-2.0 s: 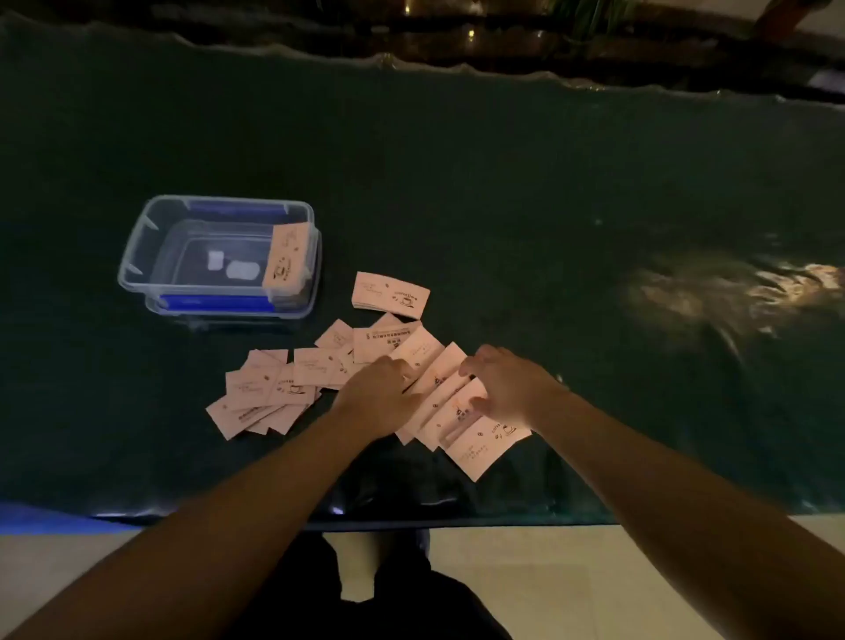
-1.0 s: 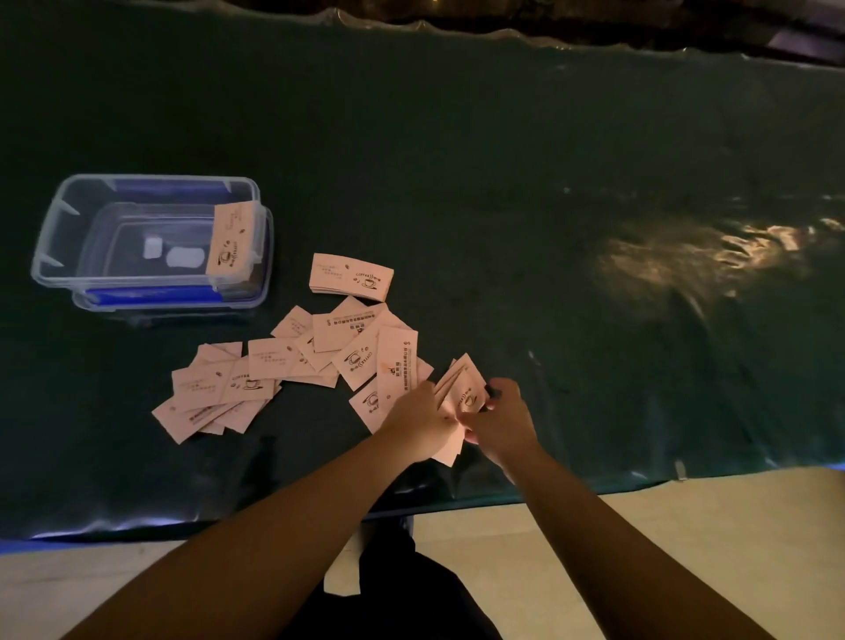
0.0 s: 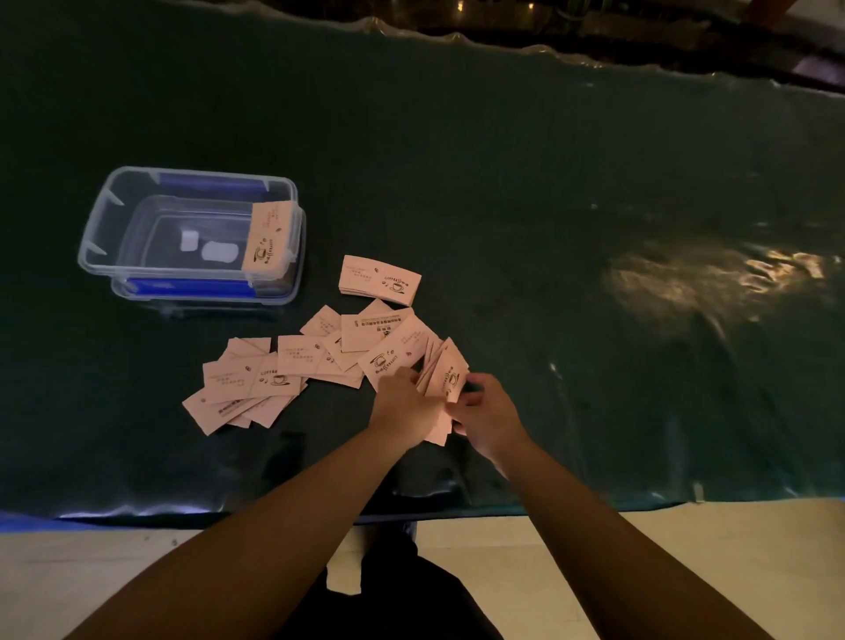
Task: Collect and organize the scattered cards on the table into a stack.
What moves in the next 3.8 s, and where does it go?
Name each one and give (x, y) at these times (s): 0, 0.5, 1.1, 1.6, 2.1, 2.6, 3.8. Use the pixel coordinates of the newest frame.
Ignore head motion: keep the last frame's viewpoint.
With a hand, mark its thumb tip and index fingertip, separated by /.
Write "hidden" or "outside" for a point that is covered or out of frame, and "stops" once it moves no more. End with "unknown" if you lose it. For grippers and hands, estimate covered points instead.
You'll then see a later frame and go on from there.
bunch of pink printed cards: (444, 380) (465, 413) (446, 400) (442, 384) (438, 374) (440, 351) (414, 353)
left hand: (439, 396)/(425, 377) (461, 424)/(459, 414) (419, 375)/(414, 364) (419, 391)/(418, 379) (408, 376)/(408, 364) (400, 362)/(401, 344) (394, 384)/(395, 361)
right hand: (443, 404)/(461, 380) (462, 421)/(466, 365) (442, 404)/(445, 395) (434, 395)/(446, 389) (430, 383)/(431, 377) (425, 360)/(426, 358) (415, 363)/(428, 359)

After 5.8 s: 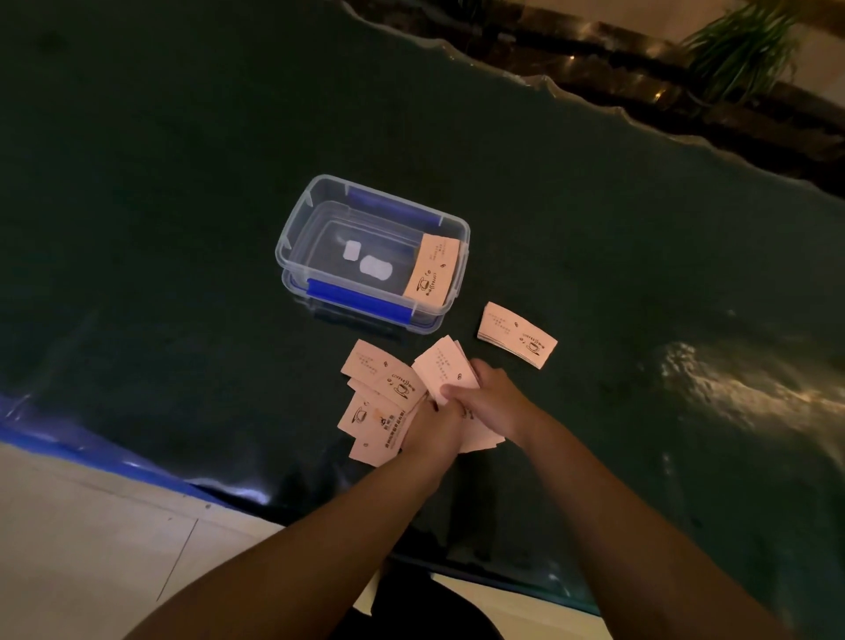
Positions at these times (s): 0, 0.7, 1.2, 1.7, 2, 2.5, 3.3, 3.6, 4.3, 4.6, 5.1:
bunch of pink printed cards: (452, 384) (481, 415) (480, 410) (474, 391) (452, 406) (455, 429) (500, 462) (497, 433) (455, 384) (445, 388) (453, 395)
left hand: (478, 442)/(458, 399) (423, 421)/(405, 346) (395, 440)/(374, 379) (388, 419)/(410, 390) (402, 417)/(404, 366) (408, 426)/(403, 385) (440, 443)/(442, 442) (491, 429)/(480, 421) (411, 379)/(375, 369) (414, 374)/(387, 373) (405, 365)/(393, 371)
right hand: (441, 385)/(461, 361) (472, 397)/(487, 390) (474, 393)/(487, 385) (458, 389)/(468, 369) (448, 412)/(450, 372) (463, 446)/(447, 388) (489, 469)/(493, 434) (486, 427)/(485, 408) (444, 366)/(459, 356) (437, 371)/(459, 362) (452, 383)/(456, 380)

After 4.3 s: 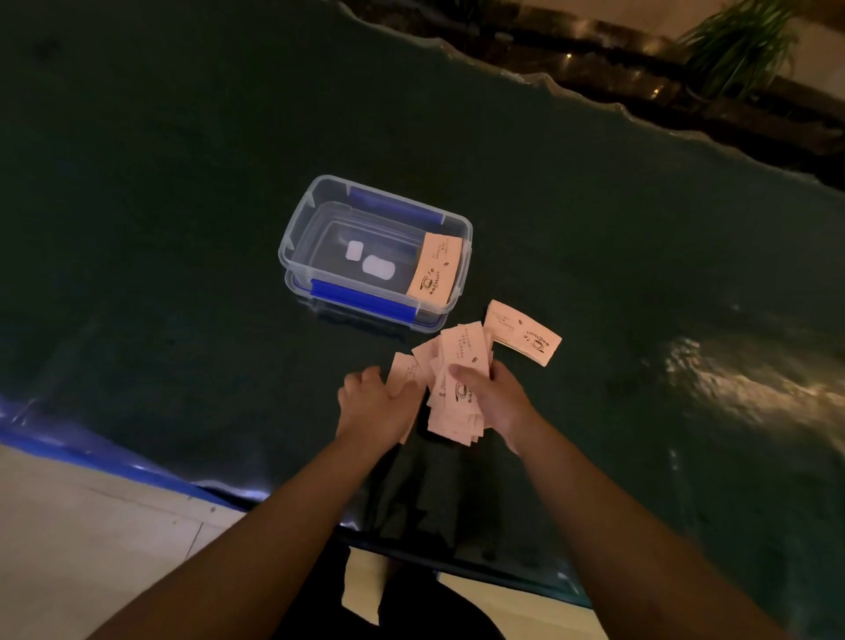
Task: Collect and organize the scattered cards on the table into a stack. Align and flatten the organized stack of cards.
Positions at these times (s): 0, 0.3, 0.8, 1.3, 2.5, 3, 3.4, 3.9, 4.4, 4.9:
bunch of pink printed cards: (459, 383) (449, 387) (458, 394) (436, 388) (551, 347) (556, 330) (541, 316) (529, 327) (535, 328) (548, 321)
left hand: (415, 379)/(378, 369) (418, 374)/(391, 373) (409, 365)/(397, 371) (423, 359)/(399, 376) (570, 358)/(553, 339) (548, 316)/(534, 314) (539, 294)/(509, 307) (529, 297)/(489, 316) (537, 314)/(504, 317) (571, 310)/(547, 300)
right hand: (448, 365)/(462, 355) (441, 370)/(463, 361) (456, 382)/(460, 379) (436, 375)/(446, 374) (569, 373)/(583, 354) (577, 340)/(576, 322) (556, 320)/(549, 320) (544, 327)/(541, 338) (555, 330)/(551, 336) (564, 342)/(553, 336)

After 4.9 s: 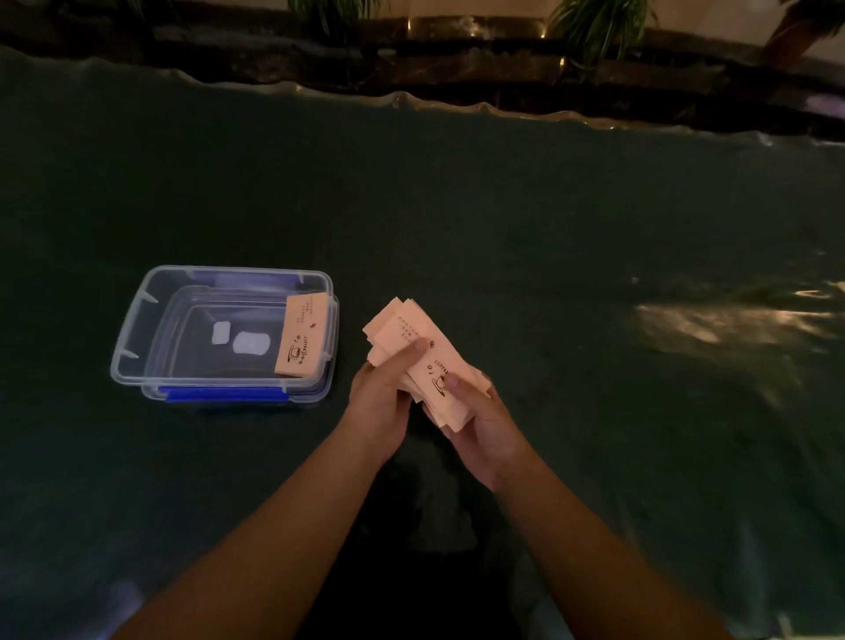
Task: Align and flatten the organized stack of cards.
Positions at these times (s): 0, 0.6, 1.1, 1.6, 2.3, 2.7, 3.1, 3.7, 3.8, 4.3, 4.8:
bunch of pink printed cards: (422, 364) (436, 389) (434, 394) (418, 397) (415, 397) (402, 385) (419, 394) (417, 400) stops
left hand: (430, 354)/(418, 341) (451, 420)/(430, 363) (441, 447)/(425, 367) (443, 446)/(399, 340) (432, 437)/(415, 371) (415, 432)/(401, 374) (402, 436)/(389, 366) (411, 443)/(379, 353) (409, 440)/(380, 352) (408, 441)/(383, 352) (408, 439)/(389, 370)
right hand: (438, 385)/(444, 371) (440, 439)/(446, 376) (424, 454)/(447, 361) (418, 462)/(436, 356) (419, 444)/(428, 361) (416, 449)/(428, 380) (439, 446)/(449, 364) (433, 435)/(450, 366) (433, 436)/(454, 362) (430, 438)/(448, 356) (432, 436)/(455, 357)

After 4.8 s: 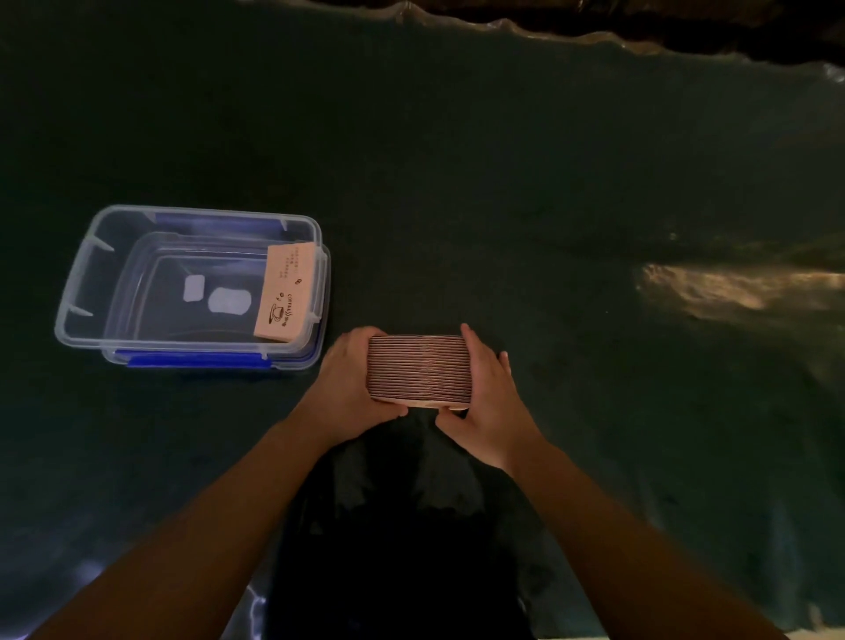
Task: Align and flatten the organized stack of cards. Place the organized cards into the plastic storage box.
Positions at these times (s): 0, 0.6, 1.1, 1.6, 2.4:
bunch of pink printed cards: (420, 371) (419, 375) (420, 370) (252, 255) (176, 264)
left hand: (408, 413)/(387, 334) (401, 417)/(390, 346) (392, 416)/(385, 327) (235, 288)/(255, 241) (173, 234)/(188, 233)
right hand: (435, 410)/(463, 321) (436, 411)/(455, 340) (435, 425)/(452, 339) (253, 339)/(309, 271) (160, 248)/(196, 240)

